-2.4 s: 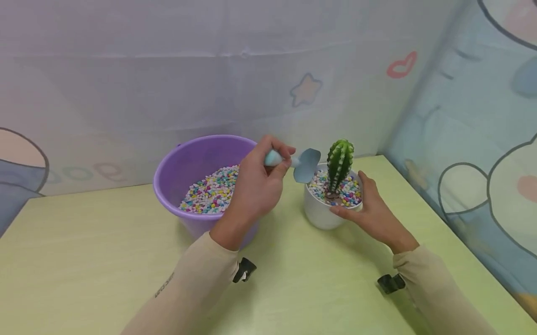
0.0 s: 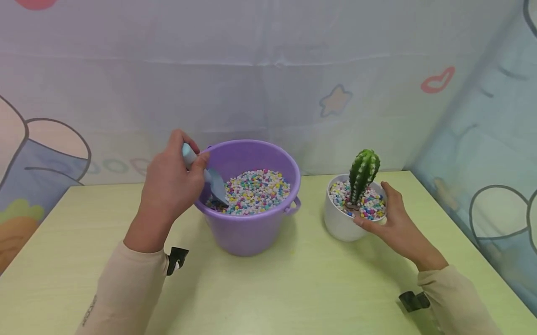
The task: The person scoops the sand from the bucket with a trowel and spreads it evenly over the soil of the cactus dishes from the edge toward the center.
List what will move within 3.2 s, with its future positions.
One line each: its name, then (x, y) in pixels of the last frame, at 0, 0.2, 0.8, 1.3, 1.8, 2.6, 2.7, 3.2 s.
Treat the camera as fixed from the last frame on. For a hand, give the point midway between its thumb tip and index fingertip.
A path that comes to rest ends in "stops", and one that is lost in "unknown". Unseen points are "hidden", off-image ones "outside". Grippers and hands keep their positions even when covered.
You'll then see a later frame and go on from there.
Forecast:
light blue trowel: (206, 174) (204, 176) (204, 176) (204, 175) (207, 177) (222, 177) stops
left hand: (204, 154) (199, 154) (198, 152) (198, 152) (195, 152) (219, 161) (218, 159) (221, 165)

